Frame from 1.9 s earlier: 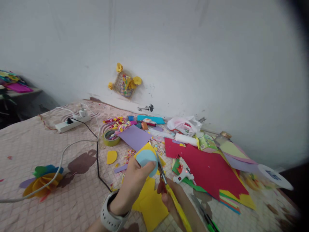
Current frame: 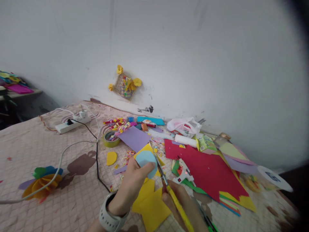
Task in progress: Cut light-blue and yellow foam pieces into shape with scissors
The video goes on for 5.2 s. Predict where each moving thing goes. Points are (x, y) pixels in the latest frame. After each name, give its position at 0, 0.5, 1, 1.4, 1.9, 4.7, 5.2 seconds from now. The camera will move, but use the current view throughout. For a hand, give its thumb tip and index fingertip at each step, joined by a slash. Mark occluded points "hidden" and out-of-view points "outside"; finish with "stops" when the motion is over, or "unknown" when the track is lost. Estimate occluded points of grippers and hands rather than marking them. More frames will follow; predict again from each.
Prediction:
scissors with yellow and red handles: (167, 185) (168, 185) (186, 184) (192, 182) (179, 181) hidden hidden
light-blue and yellow foam stack: (147, 161) (147, 161) (144, 158) (169, 189) (154, 164) (151, 167) (151, 167)
left hand: (155, 163)/(155, 164) (155, 164)/(155, 163) (152, 161)/(152, 163) (172, 197)/(175, 202) (161, 165)/(160, 172) (159, 165)/(158, 169) (159, 165)/(158, 167)
right hand: (159, 193)/(161, 198) (161, 194)/(166, 200) (180, 198)/(176, 188) (173, 186)/(173, 175) (170, 185)/(166, 181) unknown

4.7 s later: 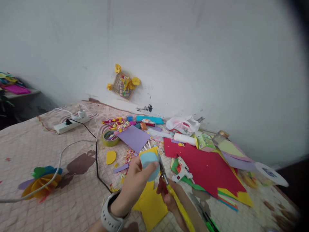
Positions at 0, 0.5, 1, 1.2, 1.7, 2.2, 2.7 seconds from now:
scissors with yellow and red handles: hidden hidden (168, 184) (168, 183) (190, 184) (193, 178) (178, 180)
light-blue and yellow foam stack: (150, 164) (150, 164) (150, 164) (150, 164) (149, 162) (169, 187) (152, 164)
left hand: (158, 163)/(157, 167) (158, 162)/(156, 165) (158, 162)/(156, 165) (158, 162)/(157, 165) (157, 162)/(156, 167) (176, 193)/(174, 196) (159, 165)/(158, 170)

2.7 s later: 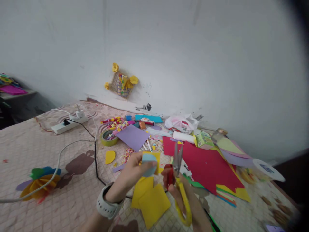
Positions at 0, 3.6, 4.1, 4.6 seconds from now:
scissors with yellow and red handles: (177, 178) hidden hidden (163, 181)
left hand: (157, 163)/(157, 168) (153, 157)/(152, 160) stops

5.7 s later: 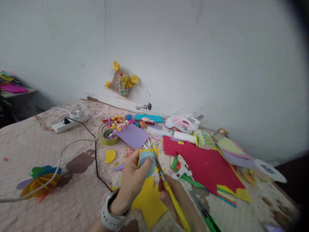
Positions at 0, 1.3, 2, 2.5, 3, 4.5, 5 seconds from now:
scissors with yellow and red handles: (165, 182) (166, 182) (172, 187) (176, 190) hidden hidden (179, 193)
light-blue and yellow foam stack: (147, 163) (147, 163) (150, 167) (150, 170) stops
left hand: (153, 157)/(152, 160) (153, 157)/(150, 161) (156, 161)/(154, 164) (158, 166)/(155, 169) (158, 167)/(154, 170) (158, 169)/(156, 171) (159, 169)/(158, 171)
right hand: (160, 191)/(157, 190) (160, 191)/(162, 194) (165, 196)/(167, 199) (171, 207)/(171, 203) unknown

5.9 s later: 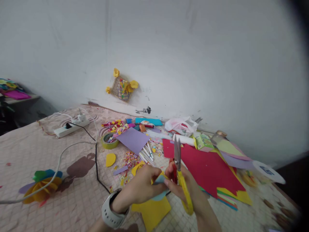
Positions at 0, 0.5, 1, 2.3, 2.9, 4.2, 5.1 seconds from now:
scissors with yellow and red handles: (179, 173) (177, 174) (156, 184) (163, 182) (165, 183) stops
light-blue and yellow foam stack: (160, 187) (157, 180) (131, 152) (148, 163) stops
left hand: (166, 185)/(163, 189) (164, 180)/(158, 184) (136, 148)/(134, 154) (154, 159)/(150, 166) (154, 160)/(148, 167) stops
right hand: (165, 180)/(170, 175) (161, 178)/(167, 175) (151, 191)/(150, 195) (161, 189)/(157, 193) (159, 189)/(160, 194) (161, 190)/(163, 198) (161, 190)/(163, 197)

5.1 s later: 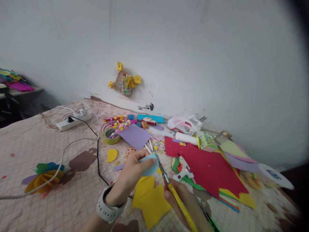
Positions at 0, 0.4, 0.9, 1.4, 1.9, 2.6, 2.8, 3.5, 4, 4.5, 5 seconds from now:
scissors with yellow and red handles: (169, 183) (169, 183) (170, 183) (174, 187) (181, 190) (180, 190) (180, 190) (180, 187) (180, 187) (182, 190) (180, 188)
light-blue and yellow foam stack: (150, 164) (150, 164) (150, 164) (152, 167) (154, 171) (157, 176) (157, 176) (158, 175) stops
left hand: (157, 159)/(150, 166) (157, 159)/(150, 166) (157, 160)/(150, 166) (159, 162)/(153, 169) (161, 166)/(156, 172) (163, 171)/(157, 176) (164, 170)/(157, 176) (165, 169)/(159, 173) stops
right hand: (164, 189)/(165, 197) (164, 191)/(164, 198) (163, 191)/(166, 198) (166, 193)/(170, 198) (172, 200)/(179, 203) (174, 201)/(178, 204) (172, 199)/(177, 203) (171, 196)/(174, 194) (171, 197)/(175, 197) (178, 199)/(180, 204) (174, 198)/(177, 200)

